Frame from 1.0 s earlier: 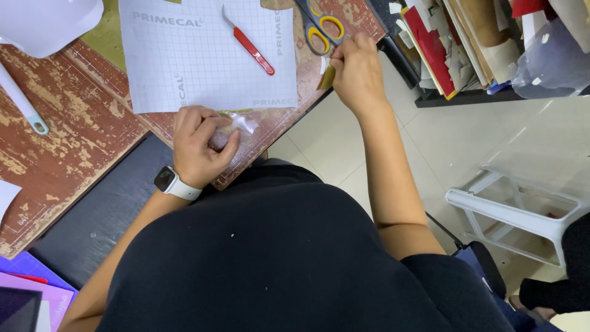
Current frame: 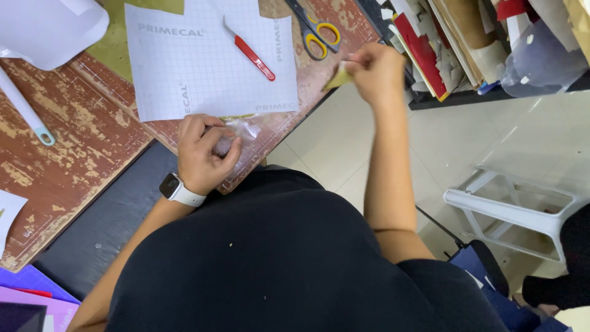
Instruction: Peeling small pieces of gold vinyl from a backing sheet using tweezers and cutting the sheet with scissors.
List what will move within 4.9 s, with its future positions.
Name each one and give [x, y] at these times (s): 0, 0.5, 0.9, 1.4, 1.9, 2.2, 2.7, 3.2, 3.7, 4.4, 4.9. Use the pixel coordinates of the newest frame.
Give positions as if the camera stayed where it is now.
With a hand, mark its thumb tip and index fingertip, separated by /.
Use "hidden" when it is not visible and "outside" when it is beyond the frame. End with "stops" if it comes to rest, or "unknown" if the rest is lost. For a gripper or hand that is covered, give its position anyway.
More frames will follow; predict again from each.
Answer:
red tweezers: [252, 55] [252, 55] [252, 55] [253, 58] [286, 38] [354, 67] [308, 113] [305, 107] [295, 111] [292, 78] hidden
white gridded backing sheet: [214, 63] [214, 63] [214, 63] [212, 89] [221, 88] [237, 90] [244, 98] [241, 97] [239, 99] [227, 95] [237, 79]
gold vinyl sheet on clear film: [238, 122] [238, 122] [238, 122] [238, 124] [238, 129] [244, 133] [238, 129] [235, 127] [226, 127] [249, 122] [245, 107]
left hand: [239, 137]/[232, 136] [216, 130]/[216, 132] [152, 125]/[151, 123] [218, 129]/[190, 106] [218, 135]/[182, 101] [222, 139]/[180, 102] [226, 145]/[181, 100] [213, 142]/[194, 130] [236, 160]/[237, 144] stops
right hand: [350, 67]/[350, 65] [347, 59]/[353, 55] [344, 47]/[355, 34] [249, 61]/[260, 57] [287, 45]/[283, 41] [324, 70]/[328, 68] [291, 115]/[290, 116] [287, 113]/[299, 115] [277, 119]/[286, 121] [280, 84]/[304, 88] [283, 52]/[298, 54]

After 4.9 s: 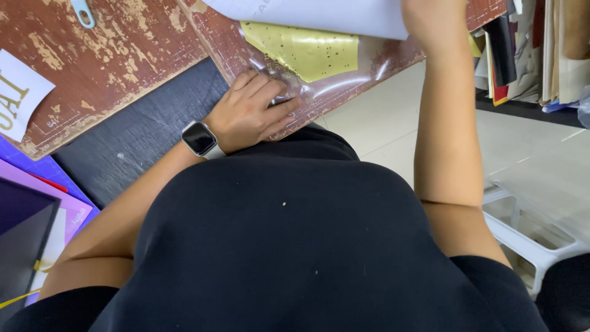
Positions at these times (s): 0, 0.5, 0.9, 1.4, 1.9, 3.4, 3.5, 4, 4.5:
red tweezers: hidden hidden hidden hidden hidden [341, 96] [346, 95] [315, 80] [295, 96]
white gridded backing sheet: [318, 13] hidden hidden hidden hidden [313, 22] [316, 22] [298, 12] [301, 14]
gold vinyl sheet on clear film: [309, 51] [307, 30] [310, 27] [300, 26] [297, 28] [280, 69] [280, 68] [293, 54] [299, 57]
left hand: [291, 117]/[298, 100] [287, 117]/[296, 100] [286, 113]/[287, 104] [270, 106]/[253, 101] [247, 96]/[221, 72] [241, 90]/[229, 38] [239, 89]/[225, 35] [280, 91]/[250, 25] [279, 92]/[250, 28]

